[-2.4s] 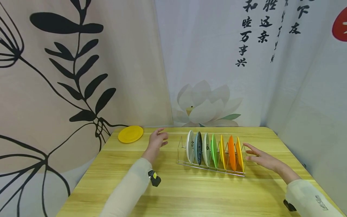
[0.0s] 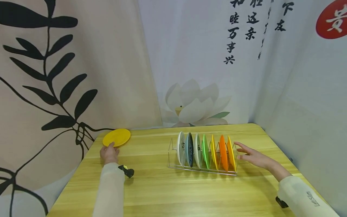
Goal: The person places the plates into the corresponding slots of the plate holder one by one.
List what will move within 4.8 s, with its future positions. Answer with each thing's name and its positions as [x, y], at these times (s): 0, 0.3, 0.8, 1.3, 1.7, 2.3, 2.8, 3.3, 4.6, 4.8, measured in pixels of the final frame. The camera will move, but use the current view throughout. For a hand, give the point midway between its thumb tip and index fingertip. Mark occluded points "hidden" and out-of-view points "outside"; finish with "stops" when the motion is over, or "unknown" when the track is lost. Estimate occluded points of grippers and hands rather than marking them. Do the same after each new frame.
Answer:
yellow plastic plate: [117, 138] [115, 139] [114, 143] [113, 143] [112, 144] [124, 138] [138, 135] [150, 133] [170, 143] [172, 145]
left hand: [106, 144] [104, 145] [106, 148] [105, 149] [101, 148] [111, 138] [124, 134] [135, 131] [159, 137] [161, 138]

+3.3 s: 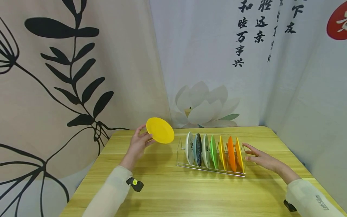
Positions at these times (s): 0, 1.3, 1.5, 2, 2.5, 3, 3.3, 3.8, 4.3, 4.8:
yellow plastic plate: [160, 130] [178, 140] [180, 141] [180, 144] [180, 144] [180, 144] [180, 144] [180, 144] [179, 136] [177, 131]
wire plate rack with colorful plates: [211, 156] [211, 156] [211, 156] [211, 156] [211, 156] [209, 154] [208, 154] [208, 154] [205, 155] [201, 155]
left hand: [147, 129] [169, 136] [170, 137] [169, 144] [173, 149] [170, 146] [168, 142] [178, 149] [176, 144] [174, 140]
right hand: [241, 150] [241, 150] [241, 150] [241, 150] [241, 149] [239, 151] [239, 152] [239, 153] [234, 158] [225, 166]

